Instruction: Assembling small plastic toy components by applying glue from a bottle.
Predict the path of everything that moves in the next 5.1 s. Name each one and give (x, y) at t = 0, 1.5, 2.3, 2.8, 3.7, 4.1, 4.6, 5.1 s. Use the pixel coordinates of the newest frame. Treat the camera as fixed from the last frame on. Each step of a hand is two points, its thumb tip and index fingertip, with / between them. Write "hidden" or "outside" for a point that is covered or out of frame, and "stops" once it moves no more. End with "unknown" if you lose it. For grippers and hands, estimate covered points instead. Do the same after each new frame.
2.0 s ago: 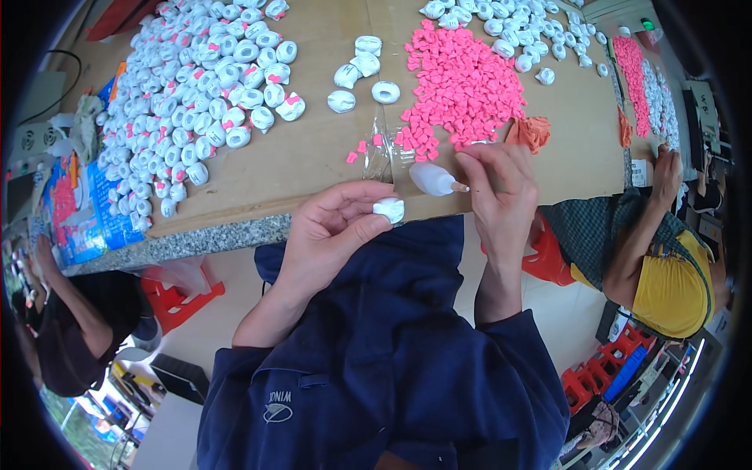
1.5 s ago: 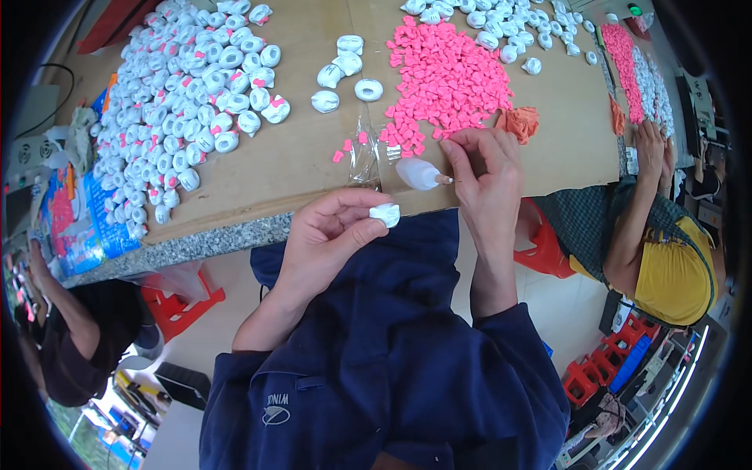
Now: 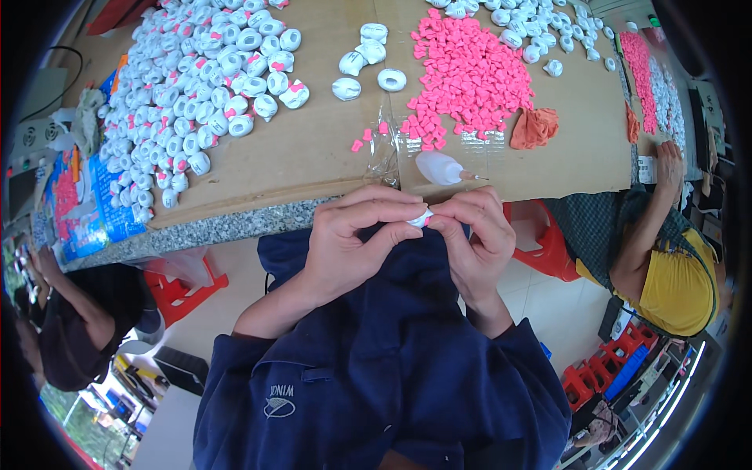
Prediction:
translucent glue bottle: (441, 168) (441, 165) (453, 225) (453, 224) (438, 164) stops
white plastic toy head: (418, 219) (290, 100) (295, 115) stops
white plastic toy head: (347, 88) (347, 88) (354, 182) (355, 180) (370, 194) (383, 203) (403, 216) (404, 219)
small pink bow: hidden hidden hidden hidden hidden (477, 137) (412, 221) (413, 220)
left hand: (412, 230)/(420, 209) (342, 119)/(347, 92) (363, 198)/(364, 161) (363, 196)/(365, 160) (367, 210)/(371, 175) (377, 219)/(381, 184) (396, 228)/(410, 203) (400, 227)/(412, 205)
right hand: (431, 217)/(436, 209) (436, 177)/(467, 150) (435, 236)/(447, 197) (435, 237)/(447, 197) (435, 186)/(454, 156) (497, 146)/(499, 135) (426, 220)/(433, 203) (415, 217)/(423, 210)

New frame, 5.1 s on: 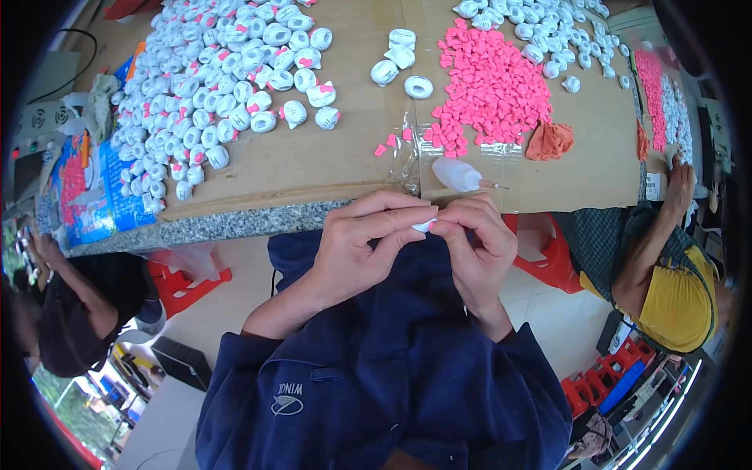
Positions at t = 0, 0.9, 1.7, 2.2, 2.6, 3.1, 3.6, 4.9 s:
translucent glue bottle: (458, 175) (458, 175) (473, 227) (471, 225) (474, 226) (478, 190) (460, 179) (460, 179)
white plastic toy head: (424, 224) (320, 103) stops
white plastic toy head: (418, 87) hidden (375, 177) (379, 180) (375, 177) (381, 190) hidden (425, 235)
left hand: (418, 232)/(431, 211) (404, 108)/(423, 76) (370, 189)/(375, 159) (373, 191)/(376, 163) (370, 189)/(373, 161) (376, 204)/(376, 175) unknown
right hand: (433, 223)/(442, 216) (449, 192)/(480, 161) (446, 240)/(463, 201) (447, 237)/(460, 198) (446, 236)/(462, 200) (464, 199)/(488, 166) (485, 179)/(500, 157) (441, 238)/(446, 226)

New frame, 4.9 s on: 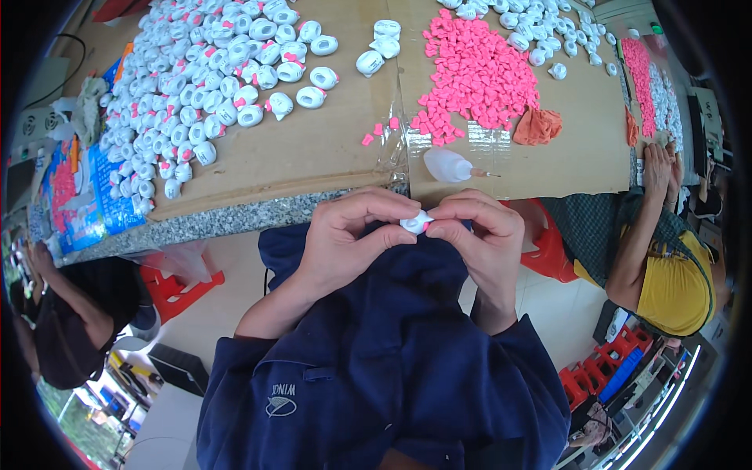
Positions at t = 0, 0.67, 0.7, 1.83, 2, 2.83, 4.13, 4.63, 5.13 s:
translucent glue bottle: (449, 166) (449, 166) (449, 166) (469, 211) (461, 214) hidden (443, 166) stops
white plastic toy head: (415, 222) (400, 214) (398, 211) (337, 98) stops
white plastic toy head: (385, 47) (385, 47) (385, 47) (355, 165) (357, 167) (363, 168) (382, 187) (408, 207) (414, 219)
small pink bow: (427, 224) (410, 219) (408, 218) hidden hidden hidden hidden hidden hidden
small pink bow: hidden hidden hidden hidden hidden hidden hidden (437, 209) (422, 224)
left hand: (408, 237)/(412, 214) (394, 227)/(398, 207) (390, 223)/(396, 204) (352, 177)/(359, 145) (355, 177)/(359, 147) (359, 178)/(365, 149) (375, 201)/(379, 171) (405, 227)/(405, 190) (407, 233)/(409, 210)
right hand: (431, 225)/(436, 213) (415, 220)/(422, 210) (413, 219)/(420, 209) (440, 222)/(458, 182) (435, 227)/(449, 187) unknown

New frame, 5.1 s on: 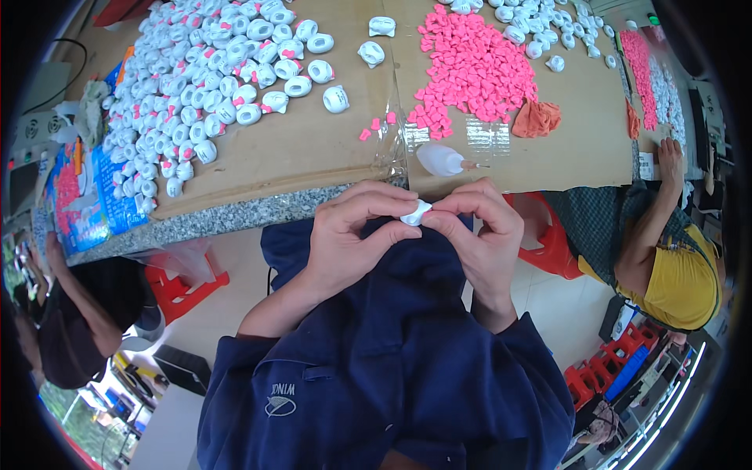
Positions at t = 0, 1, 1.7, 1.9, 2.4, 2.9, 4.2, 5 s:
translucent glue bottle: (442, 160) (442, 160) (485, 197) (474, 209) (469, 203) (490, 189) (439, 157) (439, 157)
white plastic toy head: (415, 213) (330, 116) (319, 91) stops
white plastic toy head: (371, 53) (371, 53) (362, 143) (358, 158) (365, 163) (365, 164) (411, 208) (400, 207)
small pink bow: (423, 219) (339, 120) (323, 101) stops
left hand: (408, 227)/(410, 204) (335, 134)/(334, 110) (361, 158)/(367, 121) (349, 167)/(356, 136) (356, 172)/(366, 143) (357, 175)/(364, 144) (401, 218)/(406, 188) (395, 217)/(403, 200)
right hand: (432, 219)/(438, 203) (451, 200)/(470, 188) (469, 212)/(488, 170) (445, 227)/(462, 184) (441, 216)/(454, 177) (465, 202)/(482, 165) (429, 217)/(435, 198) (416, 213)/(423, 202)

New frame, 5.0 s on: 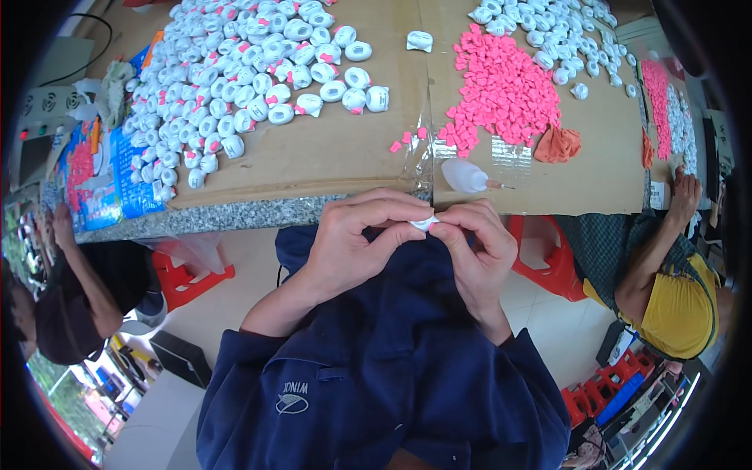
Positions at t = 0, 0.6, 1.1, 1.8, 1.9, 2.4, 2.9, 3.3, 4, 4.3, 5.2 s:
translucent glue bottle: (465, 176) (468, 177) (495, 226) (487, 228) (489, 228) (504, 217) (465, 175) stops
white plastic toy head: (423, 221) (372, 168) (327, 124) (327, 124) (327, 124) (327, 124) (327, 124) (327, 124) (327, 124) (327, 124) hidden
white plastic toy head: (419, 41) (428, 43) (391, 177) (397, 181) (396, 180) (398, 181) (398, 198) (410, 202) (434, 220) (431, 227) hidden
small pink bow: hidden hidden hidden hidden hidden hidden hidden (474, 136) (447, 221) (440, 232) hidden
left hand: (417, 230)/(426, 214) (418, 46)/(430, 27) (392, 191)/(397, 158) (395, 197)/(395, 165) (393, 197)/(394, 165) (394, 201)/(395, 164) (392, 213)/(393, 178) (403, 217)/(408, 184) (427, 235)/(431, 213) (426, 239)/(433, 219) (392, 139)/(403, 91)
right hand: (436, 228)/(445, 218) (455, 197)/(482, 164) (474, 235)/(496, 196) (468, 240)/(478, 204) (469, 237)/(479, 204) (485, 228)/(498, 190) (471, 195)/(491, 163) (486, 147)/(490, 138) (453, 228)/(459, 215) (443, 229)/(450, 221) (448, 201)/(484, 165)

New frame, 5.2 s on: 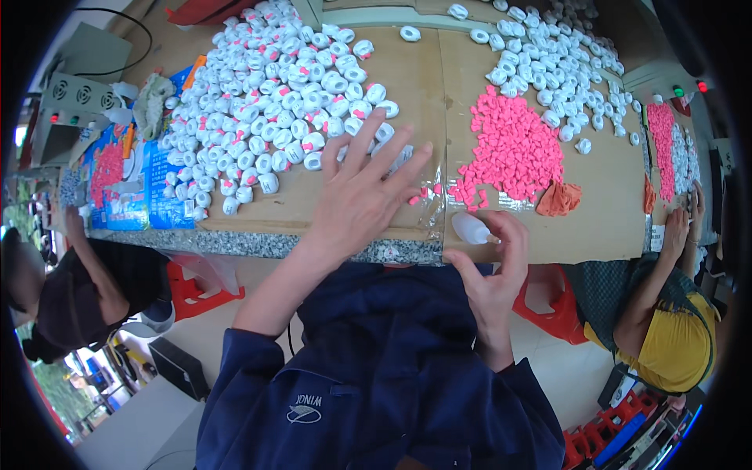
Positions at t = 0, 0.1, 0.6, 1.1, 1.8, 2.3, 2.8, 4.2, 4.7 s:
translucent glue bottle: (471, 228) (471, 228) (469, 224) (472, 231) (463, 235) (464, 230) (470, 227) (478, 277) (477, 274)
handful of white toy heads: hidden hidden hidden hidden outside (454, 45) (428, 142) (394, 164) (394, 164)
left hand: (411, 191)/(423, 149) (408, 175)/(420, 134) (379, 119)/(383, 90) (442, 29)/(447, 12) outside (476, 52)/(466, 37) (457, 157)/(446, 125) (399, 240)/(402, 218) (399, 238)/(402, 216)
right hand: (456, 248)/(490, 218) (451, 243)/(480, 214) (461, 231)/(475, 210) (454, 237)/(472, 215) (443, 239)/(463, 220) (446, 233)/(464, 216) (456, 230)/(473, 211) (459, 285)/(475, 252) (461, 280)/(473, 250)

